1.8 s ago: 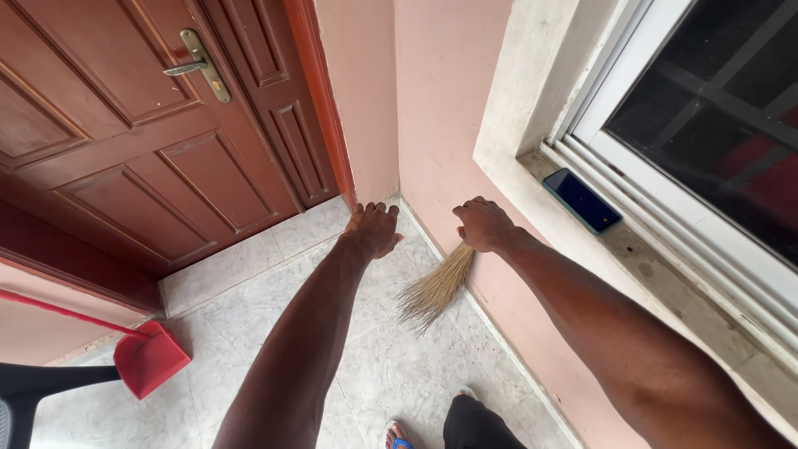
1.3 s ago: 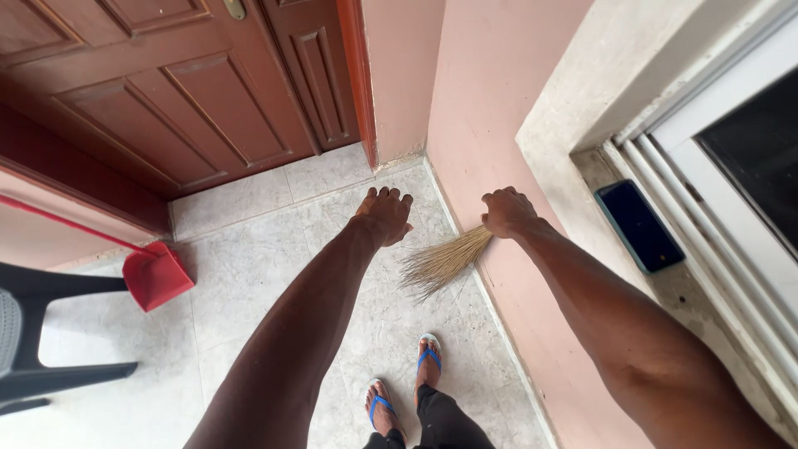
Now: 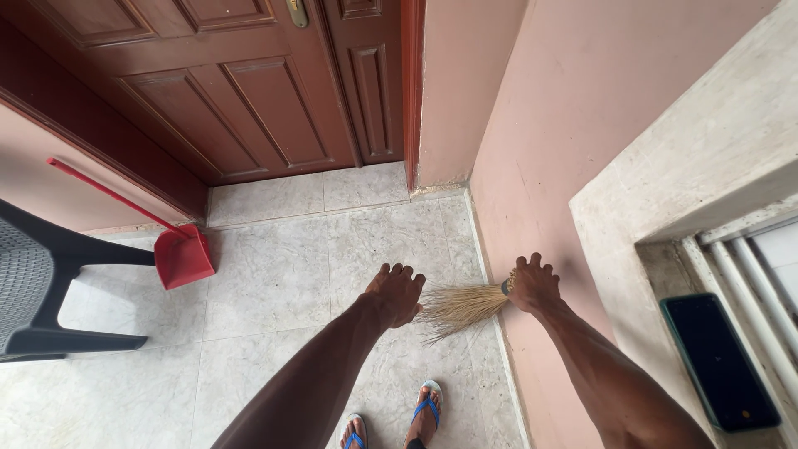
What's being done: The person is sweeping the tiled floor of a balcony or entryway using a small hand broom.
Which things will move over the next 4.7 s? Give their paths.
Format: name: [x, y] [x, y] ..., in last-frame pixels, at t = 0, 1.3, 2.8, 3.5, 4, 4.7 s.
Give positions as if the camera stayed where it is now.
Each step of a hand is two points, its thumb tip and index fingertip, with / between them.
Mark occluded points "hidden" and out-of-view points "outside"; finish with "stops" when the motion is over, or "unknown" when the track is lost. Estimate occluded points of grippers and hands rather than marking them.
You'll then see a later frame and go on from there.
brown straw hand broom: [484, 301] [379, 221] [366, 195] [373, 202] [371, 171] [358, 190]
left hand: [419, 310]/[415, 282] [313, 227]/[321, 189] [311, 193]/[323, 166] [309, 177]/[316, 171] [285, 132]/[290, 125] [243, 122]/[248, 115]
right hand: [512, 291]/[523, 267] outside [295, 166]/[312, 198] [310, 169]/[316, 176] [276, 116]/[294, 123] [279, 157]/[291, 159]

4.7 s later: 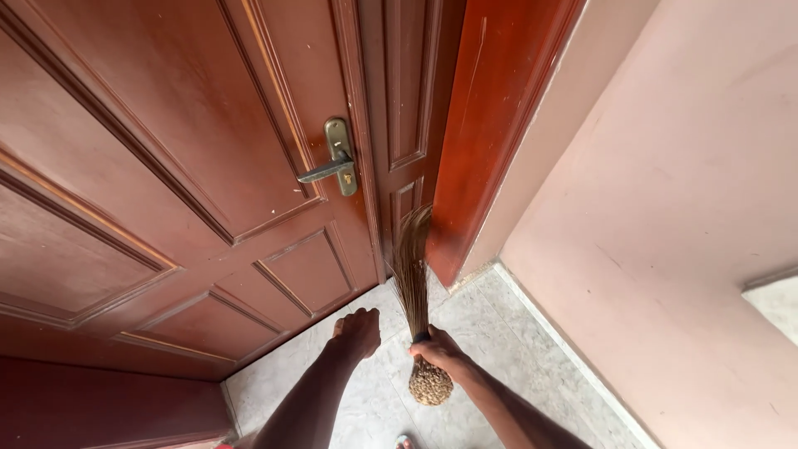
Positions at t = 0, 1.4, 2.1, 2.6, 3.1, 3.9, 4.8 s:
brown straw hand broom: [419, 318] [445, 345] [387, 304] [391, 315] [385, 318] [395, 338] [386, 335]
left hand: [372, 336]/[369, 325] [407, 340]/[405, 330] [343, 305]/[345, 295] [343, 297]/[348, 291] [346, 300]/[353, 293] [362, 320]/[368, 314] [389, 364]/[370, 342]
right hand: [412, 352]/[417, 346] [435, 367]/[437, 370] [370, 314]/[369, 321] [368, 327]/[367, 333] [362, 328]/[360, 336] [378, 367]/[386, 372] unknown

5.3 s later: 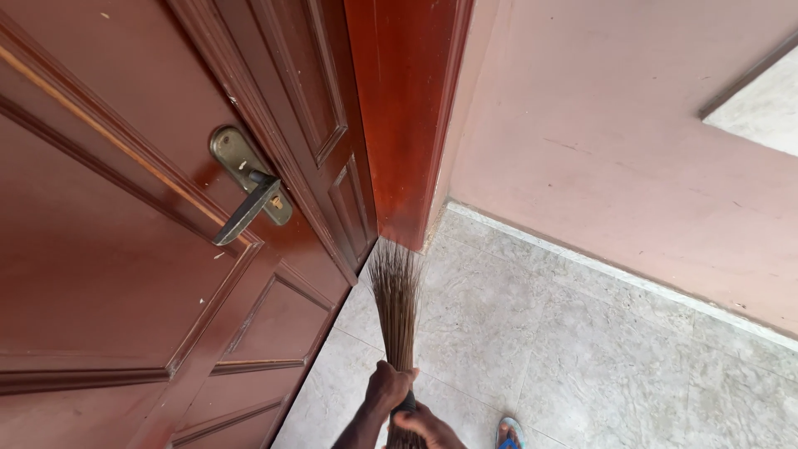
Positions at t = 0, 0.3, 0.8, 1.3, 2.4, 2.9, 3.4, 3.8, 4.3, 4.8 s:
brown straw hand broom: [399, 353] [392, 340] [400, 349] [409, 359] [440, 357] [459, 365] [389, 346] [372, 379] [409, 412] [427, 434]
left hand: [415, 369]/[396, 379] [402, 344]/[373, 354] [374, 365]/[364, 350] [387, 366]/[376, 350] [391, 380]/[387, 361] [395, 389]/[392, 368] [368, 396]/[368, 374] [320, 405]/[323, 384] [339, 404]/[343, 385] [359, 409]/[367, 392]
right hand: [409, 417]/[397, 408] [397, 381]/[394, 375] [399, 394]/[404, 375] [409, 400]/[411, 392] [424, 389]/[429, 390] [447, 402]/[450, 404] [387, 396]/[395, 383] [361, 437]/[374, 417] outside outside

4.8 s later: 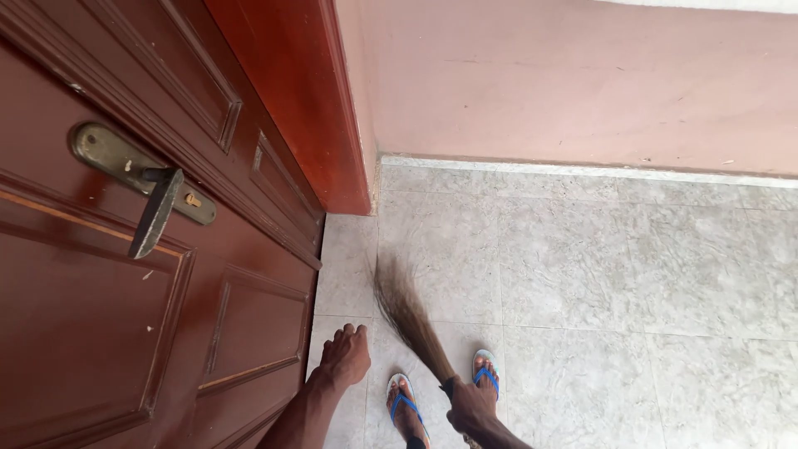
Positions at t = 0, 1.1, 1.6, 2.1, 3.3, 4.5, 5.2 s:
brown straw hand broom: [430, 350] [491, 359] [472, 348] [493, 345] [465, 338] [396, 296] [410, 263]
left hand: [358, 351]/[360, 334] [414, 337]/[408, 325] [419, 336]/[413, 324] [421, 341]/[415, 328] [421, 340]/[416, 328] [330, 287]/[332, 275] [334, 264]/[332, 254]
right hand: [456, 409]/[458, 385] [484, 405]/[488, 392] [469, 398]/[475, 389] [485, 388]/[491, 384] [466, 395]/[474, 378] [402, 336]/[414, 338] [405, 316]/[429, 304]

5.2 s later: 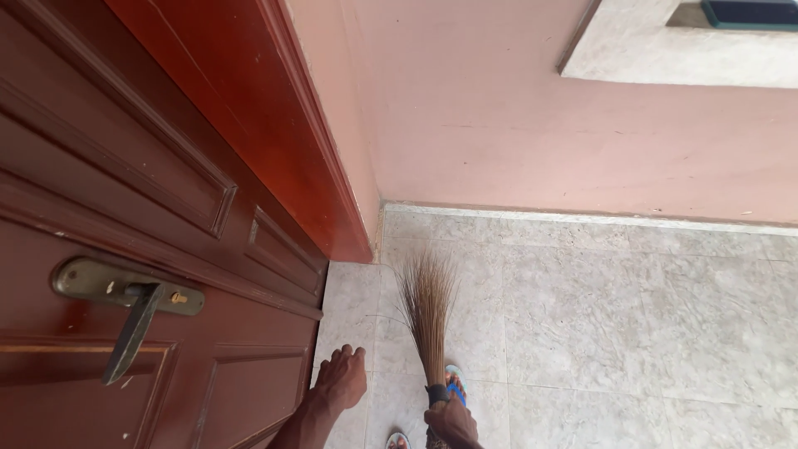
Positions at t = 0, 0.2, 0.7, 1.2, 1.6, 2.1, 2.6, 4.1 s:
brown straw hand broom: [431, 352] [420, 339] [427, 297] [433, 298] [421, 293] [424, 278] [428, 290] [490, 317]
left hand: [360, 373]/[357, 359] [376, 360]/[371, 345] [385, 349]/[377, 334] [376, 349]/[368, 335] [378, 347]/[371, 331] [380, 349]/[371, 337] [385, 345]/[377, 332] [433, 314]/[431, 303]
right hand: [429, 413]/[452, 395] [426, 384]/[440, 380] [429, 336]/[439, 339] [428, 341]/[439, 342] [416, 335]/[428, 337] [414, 314]/[426, 321] [415, 326]/[429, 333] [485, 365]/[494, 368]

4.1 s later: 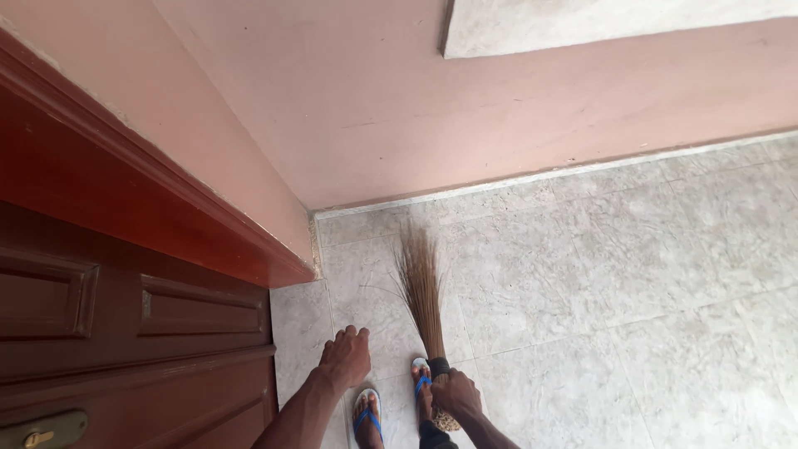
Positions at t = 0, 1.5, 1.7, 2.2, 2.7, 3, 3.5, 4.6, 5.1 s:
brown straw hand broom: [430, 332] [522, 308] [564, 310] [607, 304] [642, 323] [625, 318] [648, 335] [623, 325] [600, 322]
left hand: [364, 355]/[361, 341] [527, 336]/[504, 308] [570, 346]/[557, 321] [612, 348]/[593, 303] [673, 358]/[631, 343] [642, 351]/[604, 337] [672, 369]/[625, 340] [644, 339]/[600, 324] [587, 323]/[572, 324]
right hand: [433, 386]/[444, 384] [603, 311]/[620, 310] [581, 269]/[621, 267] [607, 261]/[637, 264] [662, 284]/[660, 278] [708, 289]/[707, 317] [698, 280]/[682, 293] [697, 299]/[663, 303] [602, 320]/[578, 325]

